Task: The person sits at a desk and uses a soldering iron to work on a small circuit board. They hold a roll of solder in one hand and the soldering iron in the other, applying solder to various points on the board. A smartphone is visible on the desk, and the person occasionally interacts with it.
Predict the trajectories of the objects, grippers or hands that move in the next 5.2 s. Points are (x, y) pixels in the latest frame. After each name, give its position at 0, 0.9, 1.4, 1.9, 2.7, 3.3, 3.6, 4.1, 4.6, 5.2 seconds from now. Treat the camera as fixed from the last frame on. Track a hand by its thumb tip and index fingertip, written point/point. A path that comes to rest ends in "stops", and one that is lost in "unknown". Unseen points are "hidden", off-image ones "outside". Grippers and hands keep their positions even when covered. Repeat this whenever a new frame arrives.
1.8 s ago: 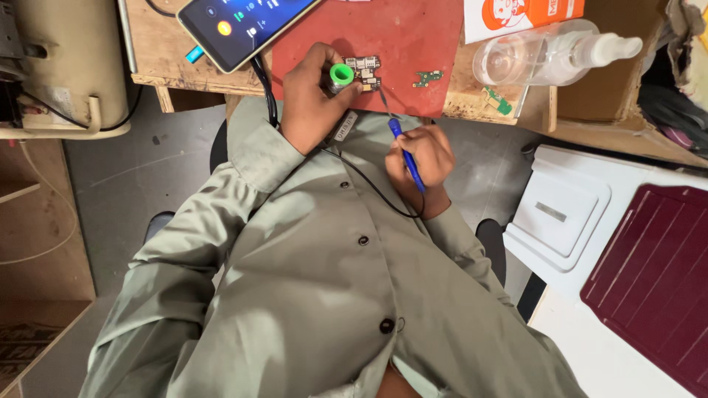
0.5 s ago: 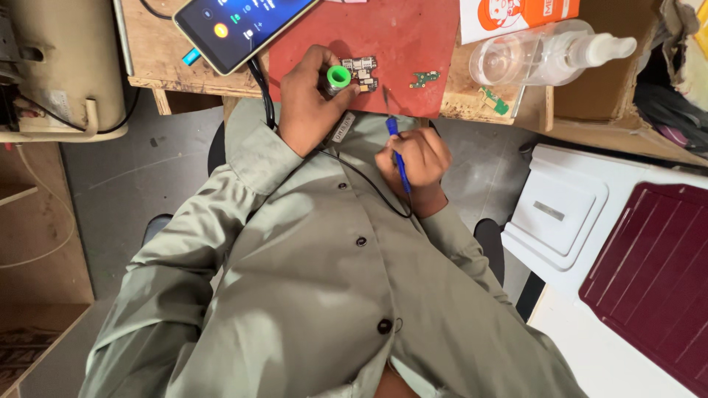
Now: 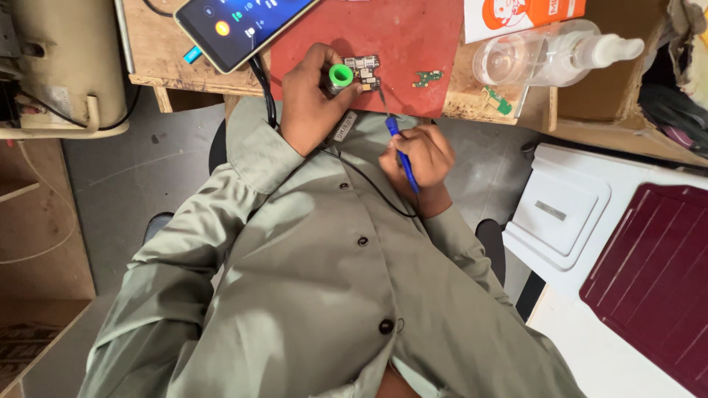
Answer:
right hand: (394, 140)/(400, 142) (391, 140)/(397, 141) (387, 143)/(395, 144) (383, 152)/(383, 146) (380, 160)/(389, 160) (384, 157)/(390, 155) (381, 159)/(385, 158) (380, 160)/(388, 161) (378, 161)/(382, 158) (382, 162)/(391, 163)

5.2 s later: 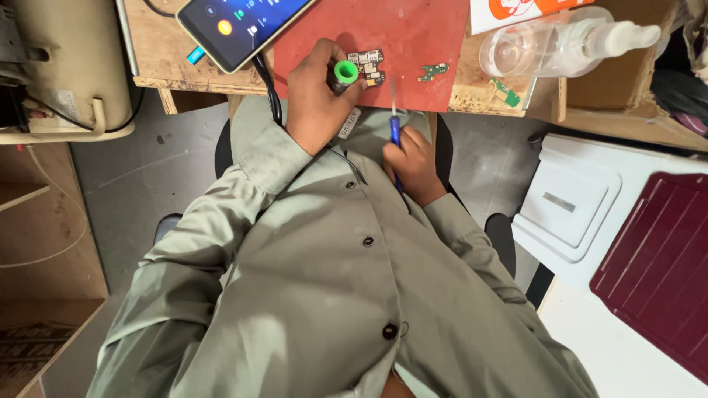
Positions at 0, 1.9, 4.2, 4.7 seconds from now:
blue soldering iron: (395, 132) (463, 30) (427, 79) (425, 81)
green solder spool: (345, 73) (356, 27) stops
left hand: (363, 82)/(340, 65) outside unknown
right hand: (388, 158)/(397, 159) (450, 54)/(469, 38) (421, 93)/(429, 84) (421, 95)/(428, 86)

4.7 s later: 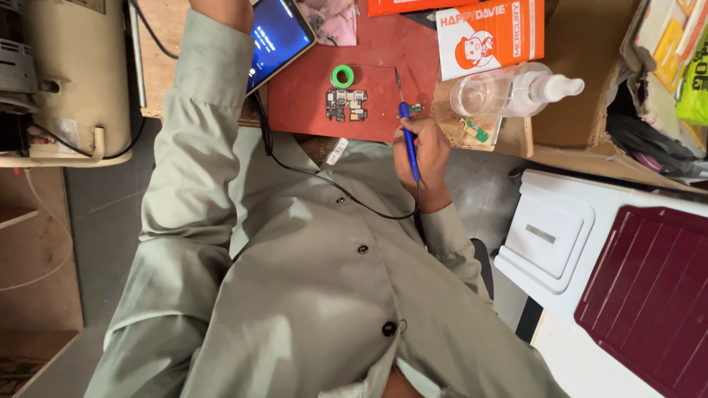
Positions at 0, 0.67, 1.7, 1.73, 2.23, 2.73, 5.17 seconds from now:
blue soldering iron: (406, 119) (408, 138) (392, 149) (392, 149) (390, 150) (391, 151) (397, 150)
metal tweezers: hidden (327, 60) (336, 81) (336, 81) (337, 82) (328, 73) hidden
right hand: (402, 131)/(409, 123) (405, 147)/(412, 142) (392, 159)/(397, 152) (393, 159)/(397, 152) (391, 159)/(394, 151) (392, 158)/(395, 153) (395, 159)/(401, 155)

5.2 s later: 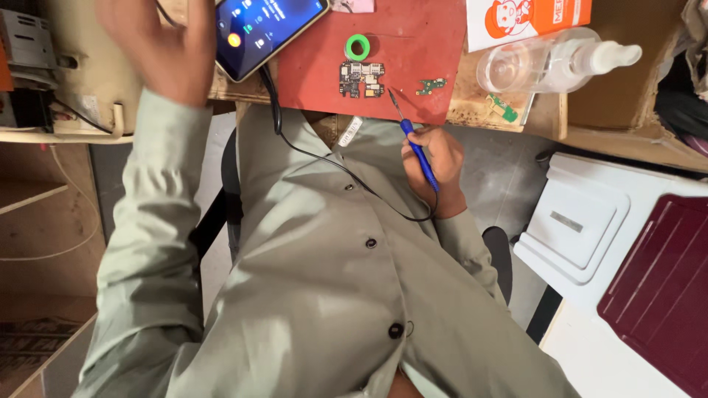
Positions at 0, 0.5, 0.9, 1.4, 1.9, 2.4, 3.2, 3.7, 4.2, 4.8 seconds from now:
smartphone: (265, 24) (265, 24) (265, 24) (265, 24) (276, 16) (256, 2) (184, 6) (180, 36) stops

